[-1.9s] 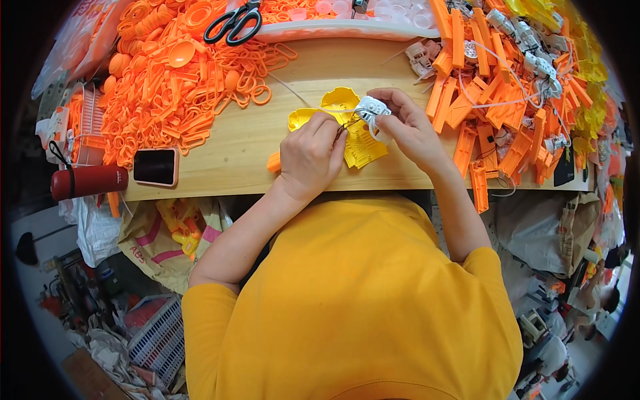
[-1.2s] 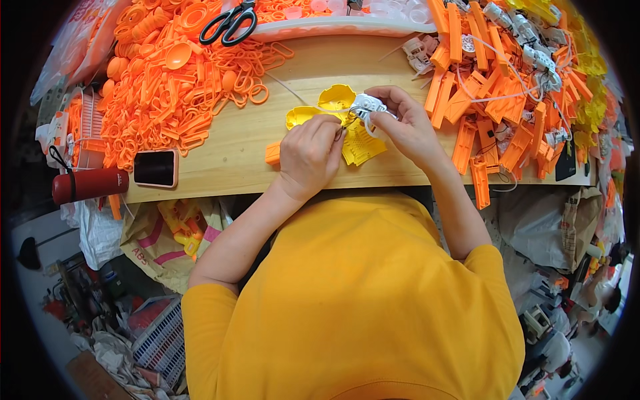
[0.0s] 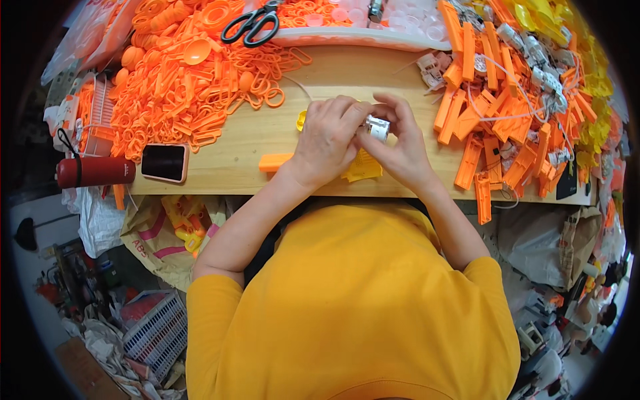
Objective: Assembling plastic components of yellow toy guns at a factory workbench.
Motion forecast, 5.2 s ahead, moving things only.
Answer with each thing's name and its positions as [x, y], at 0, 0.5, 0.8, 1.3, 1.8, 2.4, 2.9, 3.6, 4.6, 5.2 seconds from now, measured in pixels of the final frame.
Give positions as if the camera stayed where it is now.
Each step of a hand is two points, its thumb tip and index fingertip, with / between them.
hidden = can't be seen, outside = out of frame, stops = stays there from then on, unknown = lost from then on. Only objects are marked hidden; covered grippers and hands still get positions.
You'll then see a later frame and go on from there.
yellow toy gun shell half: [360, 163] [362, 129] [338, 112] [367, 116] [367, 132] [368, 131] [368, 134] [372, 130] [369, 139] [327, 101]
white motor and pump mechanism: [375, 127] [329, 94] [303, 84] [329, 79] [353, 90] [349, 108] [349, 113] [355, 117] [381, 120] [359, 108]
orange battery compartment: [277, 162] [277, 162] [321, 155] hidden hidden [325, 147] [277, 172] [283, 170] [275, 124] [275, 124]
left hand: [356, 134]/[369, 109] [343, 107]/[327, 88] [320, 91]/[314, 83] [343, 92]/[325, 76] [360, 105]/[344, 82] [350, 130]/[344, 97] [355, 133]/[347, 100] [351, 137]/[349, 104] [367, 120]/[381, 94] [348, 138]/[351, 126]
right hand: [362, 138]/[379, 96] [366, 158]/[386, 114] [347, 156]/[355, 117] [364, 108]/[367, 79] [353, 132]/[382, 78] [354, 136]/[378, 86] [349, 144]/[366, 95] [332, 130]/[364, 106] [377, 129]/[388, 103] [361, 121]/[368, 111]

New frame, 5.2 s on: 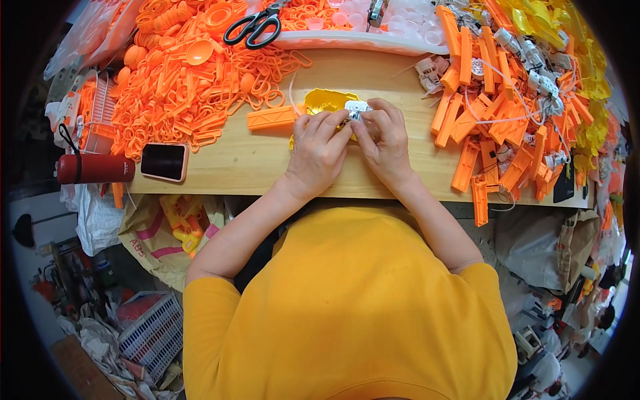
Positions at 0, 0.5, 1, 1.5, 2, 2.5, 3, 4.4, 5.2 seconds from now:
yellow toy gun shell half: [325, 103] [343, 116] [321, 121] [337, 106] [346, 108] [343, 110] [325, 111] [341, 105] [335, 95]
white motor and pump mechanism: [357, 111] [354, 113] [354, 112] [360, 112] [358, 111] [356, 113] [355, 113] [355, 110] [349, 101]
orange battery compartment: [275, 118] [275, 118] [275, 118] [268, 118] [295, 164] [310, 160] [313, 135] [331, 108] [324, 96]
left hand: [346, 140]/[348, 128] [338, 111]/[335, 111] [356, 158]/[356, 154] [333, 122]/[339, 112] [342, 110]/[340, 107] [339, 114]/[332, 109] [313, 147]/[301, 122] [330, 116]/[328, 96] [326, 104]/[320, 89]

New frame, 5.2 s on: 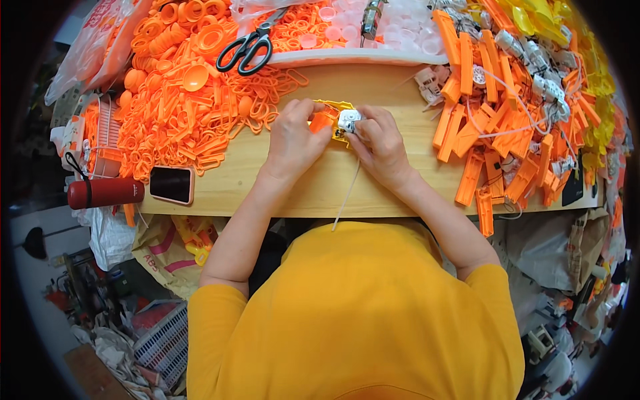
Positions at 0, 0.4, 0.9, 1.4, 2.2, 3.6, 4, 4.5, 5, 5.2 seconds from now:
yellow toy gun shell half: [334, 116] [326, 127] [314, 125] [317, 125] [314, 118] [331, 140] stops
white motor and pump mechanism: [348, 121] [348, 126] [346, 125] [348, 124] [346, 123] [353, 110] stops
orange battery compartment: [320, 123] [313, 147] [313, 141] [312, 141] [321, 123] [347, 156] [345, 155] stops
small orange ring trigger: hidden hidden hidden [309, 32] hidden [362, 143] [361, 144] [359, 142] stops
dark battery pack with metal probes: [372, 19] [372, 19] [372, 19] [372, 19] [372, 19] [278, 12] [296, 73] [295, 83] [294, 81] [315, 33]
left hand: [325, 125]/[319, 110] [321, 109]/[313, 98] [300, 30]/[294, 26] [307, 39]/[302, 34] [331, 153]/[331, 149] [313, 6]/[300, 17] [336, 82]/[303, 82] [333, 88]/[302, 90] [331, 84]/[299, 84] [359, 46]/[315, 32]
right hand: [353, 135]/[362, 124] [352, 139]/[362, 128] [351, 138]/[360, 126] [351, 137]/[361, 127] [350, 136]/[359, 126] [377, 127]/[363, 107] [361, 154]/[367, 146] [358, 155]/[365, 148] stops

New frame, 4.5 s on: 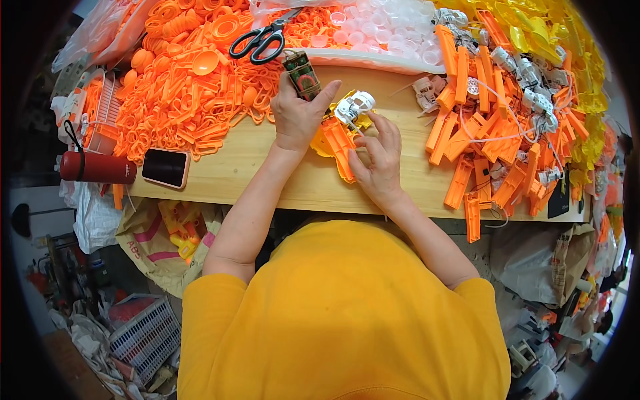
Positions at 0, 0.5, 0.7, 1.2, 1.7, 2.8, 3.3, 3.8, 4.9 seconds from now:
yellow toy gun shell half: [329, 139] [326, 137] [327, 135] [324, 132] [314, 119] [313, 110] stops
orange battery compartment: [341, 149] [339, 147] [343, 140] [340, 142] [320, 140] [302, 123] stops
small orange ring trigger: [357, 138] [355, 138] [353, 137] [347, 135] [341, 133] [331, 125] [331, 125] [331, 125] hidden
dark battery pack with metal probes: [302, 76] [302, 74] [328, 30] [405, 19] [404, 26] stops
black-handled scissors: [264, 39] [264, 39] [264, 39] [264, 39] [270, 36] [307, 211] [302, 203] [258, 53] [259, 42]
left hand: [338, 84]/[307, 84] [336, 80]/[305, 78] [367, 47]/[328, 30] [395, 9]/[377, 0] [272, 38]/[266, 27] [301, 228]/[302, 206] [292, 221]/[294, 203] [261, 58]/[255, 50] [342, 141]/[341, 133]
right hand: [354, 151]/[361, 144] [353, 149]/[360, 144] [352, 150]/[360, 143] [343, 157]/[356, 147] [326, 143]/[343, 136] [353, 178]/[357, 178] [356, 178]/[359, 179] [347, 36]/[347, 31] [382, 114]/[379, 115]

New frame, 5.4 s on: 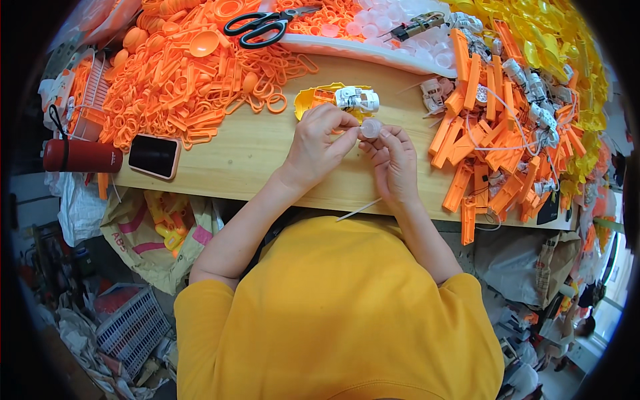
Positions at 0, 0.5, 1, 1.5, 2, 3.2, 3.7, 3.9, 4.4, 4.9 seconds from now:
yellow toy gun shell half: [318, 100] [318, 100] [318, 100] [318, 100] [318, 100] [340, 103] [323, 102] [321, 100] [346, 116] [342, 114]
white motor and pump mechanism: [357, 99] [357, 99] [357, 99] [357, 99] [357, 99] [358, 98] [344, 99] stops
orange battery compartment: [323, 100] [323, 100] [323, 100] [323, 100] [323, 100] [327, 115] [311, 145] [309, 148] [311, 154] [309, 155]
translucent round plastic cap: [370, 128] [363, 130] [366, 126] [363, 129] [356, 139] [343, 118] [337, 120] [339, 125] [346, 115] [340, 122]
left hand: [354, 132]/[351, 127] [355, 133]/[348, 129] [355, 133]/[351, 126] [353, 133]/[351, 126] [352, 149]/[355, 128] [343, 129]/[345, 107] [332, 125]/[341, 108] [333, 128]/[341, 113] [341, 113]/[345, 101] [337, 121]/[339, 112]
right hand: [386, 130]/[381, 128] [379, 134]/[373, 129] [380, 131]/[373, 127] [375, 135]/[371, 129] [371, 146]/[369, 139] [387, 129]/[388, 115] [370, 121]/[349, 91] [368, 120]/[348, 92] [365, 119]/[346, 92] unknown

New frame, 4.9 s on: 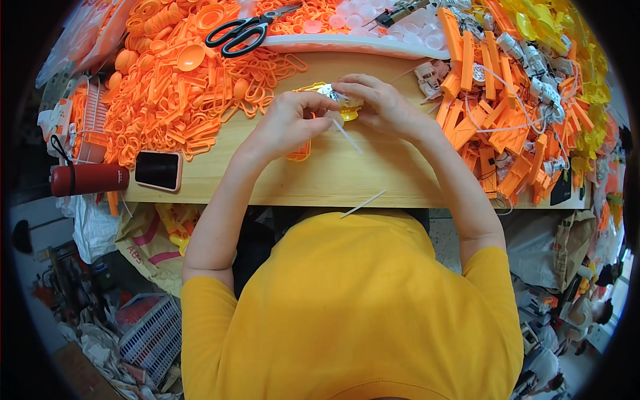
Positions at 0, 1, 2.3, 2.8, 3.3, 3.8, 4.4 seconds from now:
yellow toy gun shell half: [336, 109] [328, 105] [311, 101] [313, 96] stops
orange battery compartment: [302, 155] [299, 158] [307, 112] [305, 102] [304, 99] [304, 97] [307, 102]
translucent round plastic cap: [334, 118] [346, 116] [344, 123] [348, 125] [349, 124] stops
left hand: [330, 118]/[332, 108] [337, 117]/[345, 107] [322, 131]/[329, 115] [325, 135]/[333, 119] [328, 134]/[336, 116] [330, 132]/[337, 116] [331, 127]/[337, 113]

